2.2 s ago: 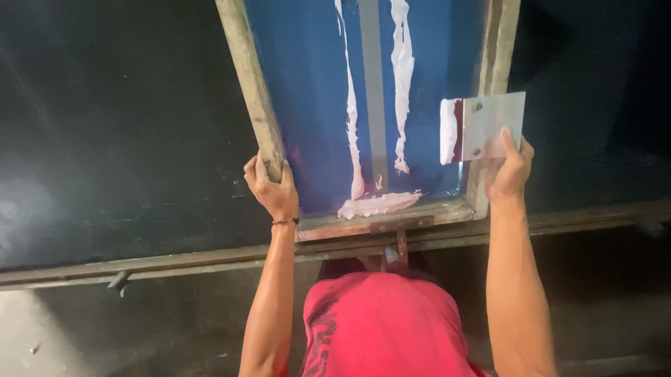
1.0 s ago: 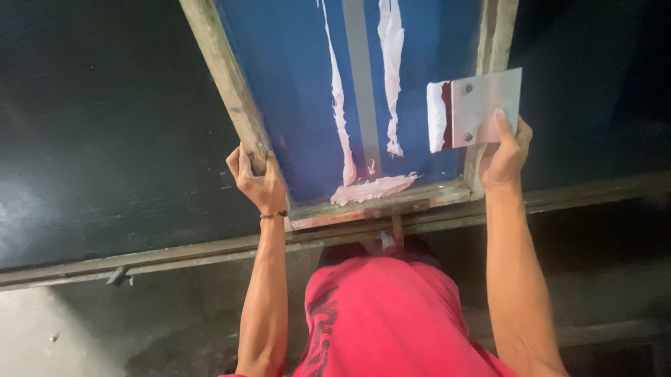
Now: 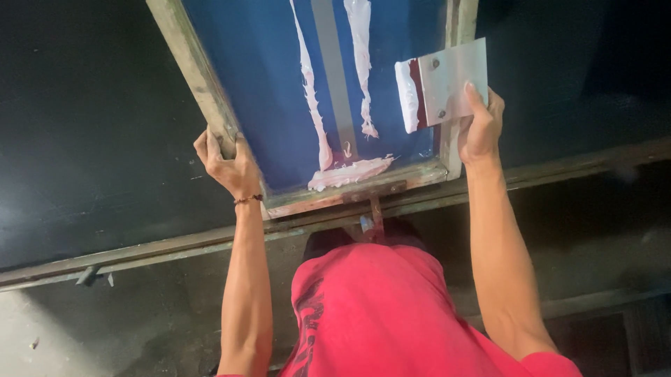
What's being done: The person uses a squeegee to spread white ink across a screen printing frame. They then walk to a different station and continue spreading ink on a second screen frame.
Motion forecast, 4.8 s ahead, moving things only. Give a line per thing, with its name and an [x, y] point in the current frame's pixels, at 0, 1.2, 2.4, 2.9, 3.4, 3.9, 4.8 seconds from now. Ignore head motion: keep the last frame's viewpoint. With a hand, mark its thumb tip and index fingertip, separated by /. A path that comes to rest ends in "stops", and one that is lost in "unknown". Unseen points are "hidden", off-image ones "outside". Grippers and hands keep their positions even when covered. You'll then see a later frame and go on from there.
wooden printing frame with blue screen: [333, 63] [334, 65] [316, 6] stops
metal squeegee with red blade: [442, 86] [442, 87] [345, 171] [345, 159] outside outside outside
left hand: [238, 135]/[210, 122] [239, 139]/[211, 123] [327, 181]/[320, 169] [323, 162]/[313, 149] outside outside outside
right hand: [468, 86]/[460, 74] [465, 87]/[457, 75] [364, 168]/[350, 158] [354, 157]/[341, 148] outside outside outside

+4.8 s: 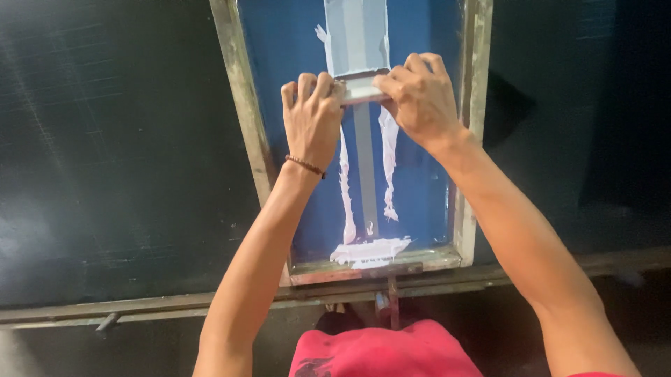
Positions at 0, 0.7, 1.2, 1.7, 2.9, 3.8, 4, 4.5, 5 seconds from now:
metal squeegee with red blade: [363, 87] [370, 187] [376, 252] [374, 193] [356, 35] [374, 215] [377, 244] [375, 222] outside
left hand: [337, 96]/[335, 89] [352, 205]/[351, 202] [363, 265]/[359, 266] [354, 205]/[351, 198] [333, 48]/[327, 34] [357, 237]/[353, 233] [356, 255]/[354, 262] [359, 235]/[354, 230] outside
right hand: [379, 91]/[378, 82] [381, 198]/[387, 191] [392, 262]/[388, 256] [383, 196]/[395, 190] [361, 40]/[377, 34] [379, 229]/[392, 220] [387, 254]/[391, 247] [383, 229]/[397, 222] outside

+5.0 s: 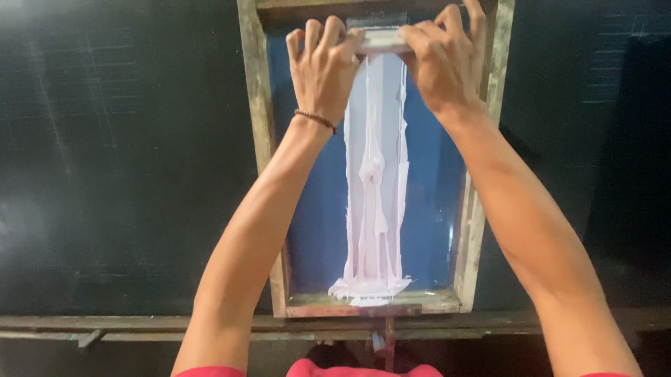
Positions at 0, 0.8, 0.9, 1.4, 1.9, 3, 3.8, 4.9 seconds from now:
metal squeegee with red blade: [381, 40] [375, 150] [376, 166] [377, 257] [376, 299] [379, 84] [379, 229] [376, 322]
left hand: [364, 49]/[358, 35] [360, 161]/[353, 151] [361, 178]/[354, 168] [360, 279]/[356, 272] [360, 312]/[359, 306] [361, 86]/[355, 81] [357, 250]/[359, 239] [355, 343]/[358, 337]
right hand: [389, 42]/[404, 36] [387, 158]/[392, 149] [385, 174]/[391, 164] [380, 275]/[393, 262] [392, 307]/[395, 302] [389, 89]/[396, 79] [380, 247]/[396, 232] [392, 340]/[386, 331]

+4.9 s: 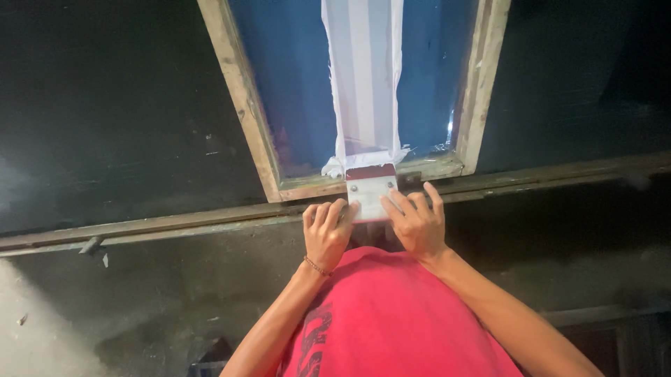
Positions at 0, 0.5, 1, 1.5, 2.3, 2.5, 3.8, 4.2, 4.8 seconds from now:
wooden printing frame with blue screen: [362, 63] [362, 63] [359, 14] outside outside outside [372, 12] [372, 1] [368, 12]
metal squeegee with red blade: [372, 193] [375, 197] [447, 132] [466, 115] [463, 120] [464, 121] [475, 121] stops
left hand: [352, 215]/[354, 208] [356, 216]/[356, 202] [280, 155]/[241, 137] [273, 152]/[247, 132] [277, 147]/[250, 127] [277, 148]/[251, 126] [272, 152]/[251, 126] stops
right hand: [389, 207]/[383, 200] [386, 206]/[391, 197] [464, 140]/[463, 136] [480, 112]/[470, 118] [484, 128]/[478, 111] [485, 128]/[478, 112] [496, 127]/[489, 123] [495, 125]/[488, 121] [494, 123]/[489, 116]

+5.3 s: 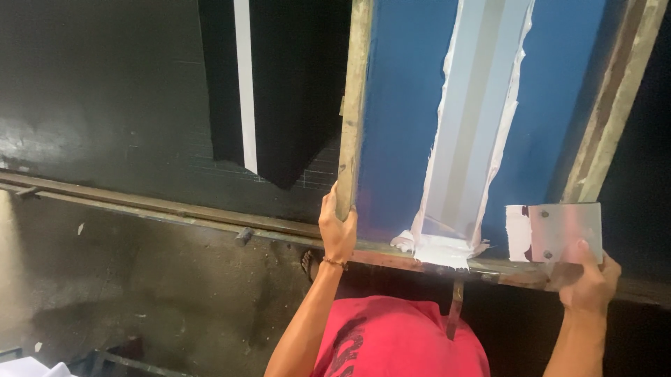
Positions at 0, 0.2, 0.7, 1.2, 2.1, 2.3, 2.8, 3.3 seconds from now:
wooden printing frame with blue screen: [472, 115] [473, 116] [475, 113] [478, 93] [458, 123] stops
metal squeegee with red blade: [555, 232] [556, 234] [557, 233] [575, 217] [549, 247] [549, 256] stops
left hand: [351, 207]/[337, 180] [351, 208]/[338, 181] [351, 209]/[338, 181] [353, 201]/[337, 180] [359, 193]/[352, 182] [355, 196]/[352, 189] stops
right hand: [577, 242]/[571, 232] [580, 244]/[572, 236] [583, 243]/[572, 235] [596, 216]/[587, 237] [578, 258]/[567, 263] [582, 266]/[571, 258] [584, 269]/[574, 260] [585, 265]/[573, 268]

